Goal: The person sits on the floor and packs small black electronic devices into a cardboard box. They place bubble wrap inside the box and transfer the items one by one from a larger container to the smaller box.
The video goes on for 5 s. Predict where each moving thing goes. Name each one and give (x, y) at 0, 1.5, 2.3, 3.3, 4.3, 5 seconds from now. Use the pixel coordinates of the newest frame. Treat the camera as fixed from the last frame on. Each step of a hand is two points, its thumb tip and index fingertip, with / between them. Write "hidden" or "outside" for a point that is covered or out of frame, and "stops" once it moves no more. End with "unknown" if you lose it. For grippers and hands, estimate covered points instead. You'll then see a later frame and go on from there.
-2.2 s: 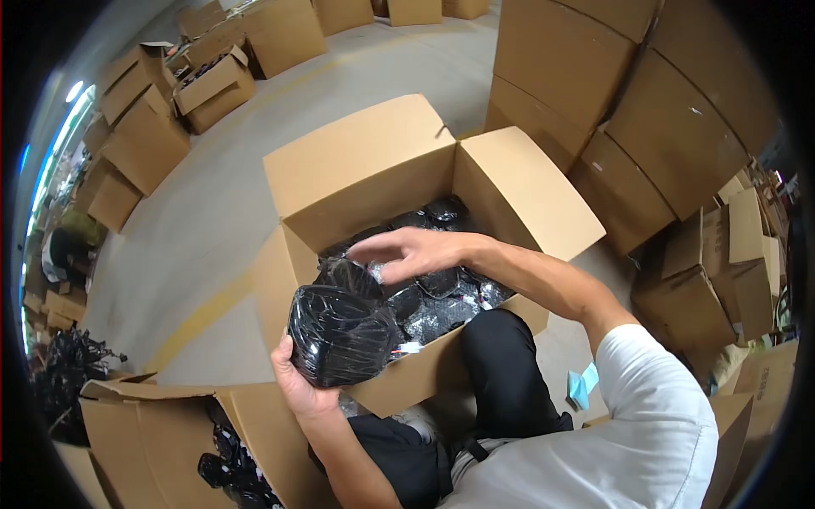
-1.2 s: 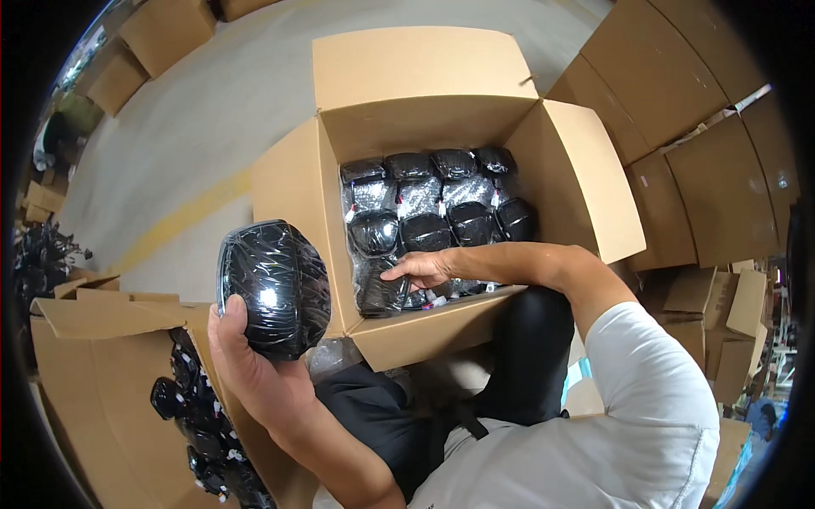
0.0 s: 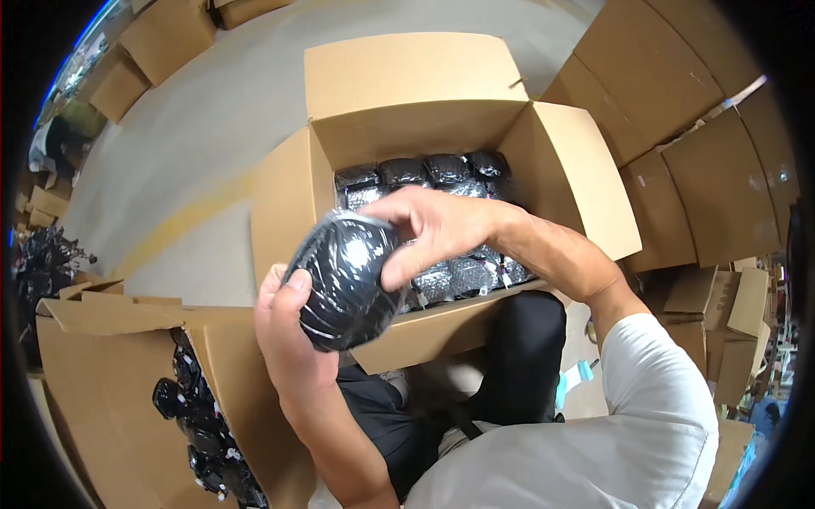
black plastic-wrapped device: (346, 280) (428, 277) stops
black plastic-wrapped device: hidden hidden (231, 457) (475, 269) stops
black plastic-wrapped device: hidden hidden hidden hidden (385, 293) (523, 265)
left hand: (295, 273)/(305, 268) (279, 437)/(266, 425) (187, 456)/(196, 397) (219, 431)/(217, 429) (293, 264)/(316, 273) (477, 266)/(470, 243)
right hand: (380, 276)/(346, 241) (482, 258)/(487, 249) (362, 402)/(284, 348) (473, 251)/(472, 256) (481, 239)/(449, 209) (519, 250)/(522, 251)

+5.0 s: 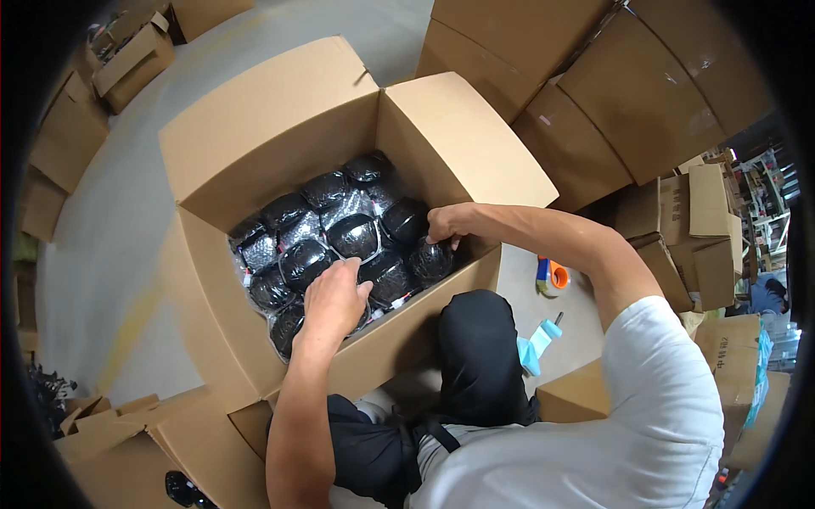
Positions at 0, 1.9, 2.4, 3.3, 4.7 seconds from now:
bubble wrap sheet: hidden hidden hidden (299, 398) (203, 497)
left hand: (368, 287)/(355, 266) (355, 306)/(344, 282) (216, 376)/(205, 359) (301, 441)/(295, 441) unknown
right hand: (425, 244)/(431, 243) (403, 240)/(385, 199) (432, 256)/(421, 231) (417, 257)/(411, 238) (150, 491)/(130, 479)

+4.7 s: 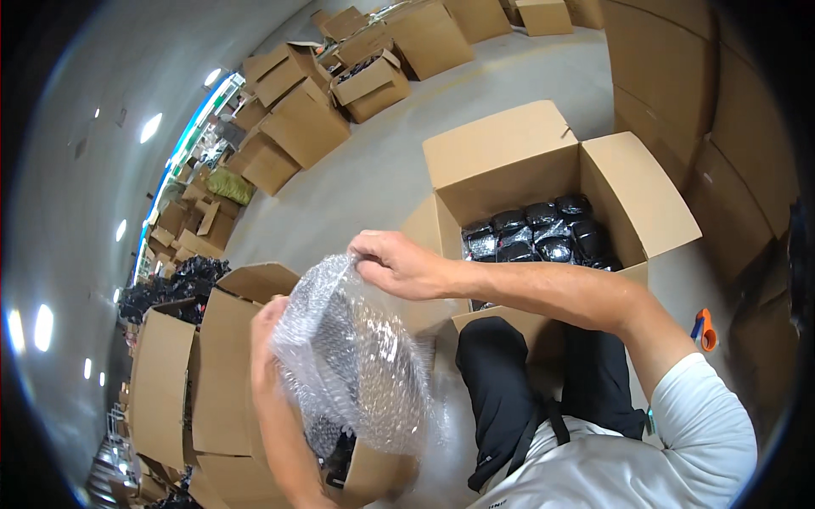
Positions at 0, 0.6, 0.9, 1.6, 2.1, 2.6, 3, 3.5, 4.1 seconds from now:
bubble wrap sheet: (353, 356) (476, 311) (512, 283) (536, 200) (548, 237) (540, 265) (536, 251) stops
left hand: (280, 300)/(296, 301) (435, 250)/(420, 238) (428, 247)/(425, 247) (433, 190)/(425, 187) (473, 276)/(474, 276) (491, 321)/(495, 311) (488, 306)/(483, 299) (362, 432)/(350, 420) (380, 411)/(375, 409)
right hand: (372, 267)/(363, 258) (438, 219)/(440, 207) (513, 204)/(513, 189) (561, 145)/(565, 131) (612, 232)/(613, 231) (614, 288)/(612, 276) (610, 263)/(621, 266) (620, 251)/(630, 254) (631, 249)/(637, 249)

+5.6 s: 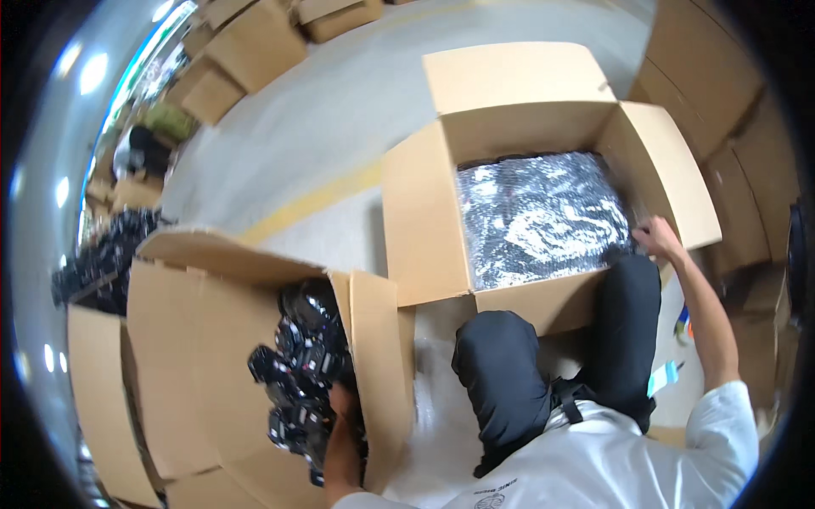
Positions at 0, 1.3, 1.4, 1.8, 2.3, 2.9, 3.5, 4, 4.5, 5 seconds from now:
black plastic-wrapped device: hidden hidden (283, 383) (298, 272) (553, 152) (472, 173) (474, 167) stops
black plastic-wrapped device: hidden hidden (295, 420) (311, 372) (555, 293) (554, 249) (503, 228) (530, 157) (517, 164) (514, 160)
black plastic-wrapped device: hidden hidden hidden hidden hidden hidden hidden (536, 249) (521, 230) (543, 191)
left hand: (350, 383)/(343, 386) (288, 416)/(291, 415) (249, 413)/(254, 410) (159, 342)/(181, 308) (542, 233)/(536, 222) (498, 234)/(500, 230) (455, 196)/(463, 199) (445, 183)/(466, 185) (429, 183)/(460, 180) (606, 205)/(597, 195)
right hand: (635, 233)/(641, 237) (632, 233)/(634, 231) (628, 232)/(630, 231) (514, 256)/(471, 295) (572, 146)/(558, 149) (479, 173)/(476, 172) (523, 193)/(499, 243) (539, 144)/(529, 145) (525, 161)/(537, 153) (538, 193)/(523, 205)

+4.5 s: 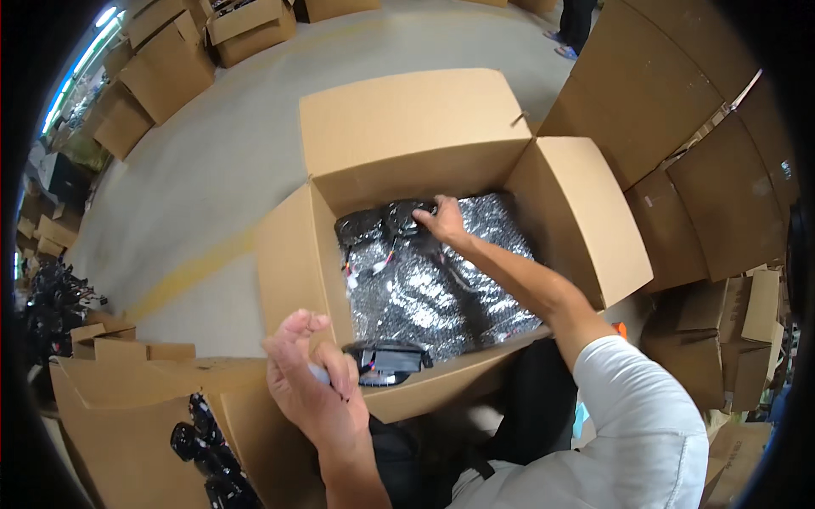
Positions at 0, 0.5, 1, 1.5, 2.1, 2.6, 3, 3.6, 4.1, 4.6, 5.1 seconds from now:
black plastic-wrapped device: (386, 363) (409, 318) (457, 218) (458, 207) (458, 207) (458, 207) (458, 207) (458, 207) (458, 207) (453, 213) (448, 214)
black plastic-wrapped device: hidden hidden hidden hidden outside outside outside (533, 188) (507, 203) (497, 207) (497, 207)
left hand: (261, 340)/(304, 314) (488, 355)/(484, 315) (538, 373)/(513, 331) (234, 488)/(228, 485) (279, 497)/(276, 501) outside/(237, 503) outside/(190, 502) (248, 475)/(240, 471) (189, 508)/(185, 506) outside (155, 498)/(156, 472)
right hand: (416, 214)/(431, 201) (418, 284)/(404, 292) (485, 198)/(490, 198) (499, 228)/(500, 231) (507, 279)/(509, 275) (441, 298)/(436, 281) outside (545, 178)/(535, 178) (514, 197)/(517, 196) (461, 233)/(454, 205) (388, 322)/(371, 338)

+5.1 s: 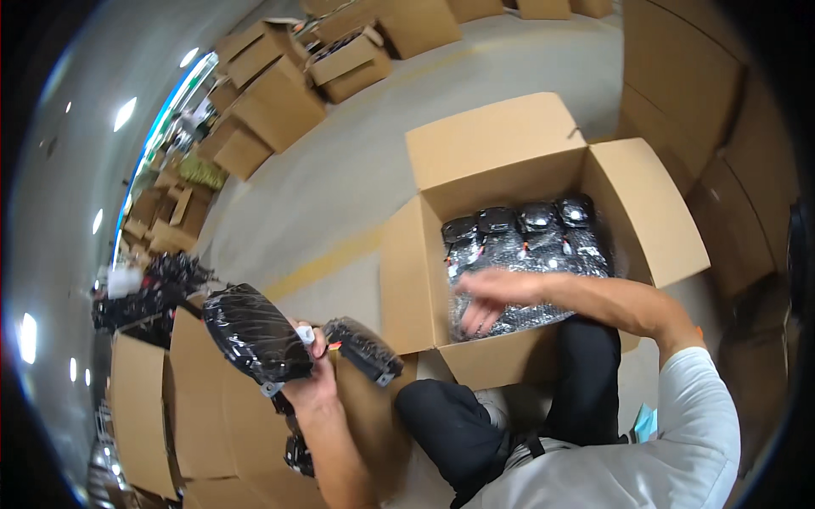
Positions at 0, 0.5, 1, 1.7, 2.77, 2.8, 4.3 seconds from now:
black plastic-wrapped device: (256, 333) (475, 207) (473, 279) hidden (475, 271) stops
black plastic-wrapped device: (363, 350) (305, 300) (346, 307) (458, 280) (530, 254) (531, 255) (515, 268)
left hand: (272, 342)/(283, 328) (315, 303)/(327, 274) (362, 300)/(367, 283) (432, 266)/(419, 250) (326, 452)/(319, 449) (335, 455)/(326, 450) (335, 342)/(307, 337)
right hand: (471, 276)/(462, 296) (479, 209)/(484, 191) (479, 280)/(488, 260) (466, 234)/(444, 278) (535, 256)/(542, 252) (538, 255)/(545, 251) (406, 278)/(373, 313)

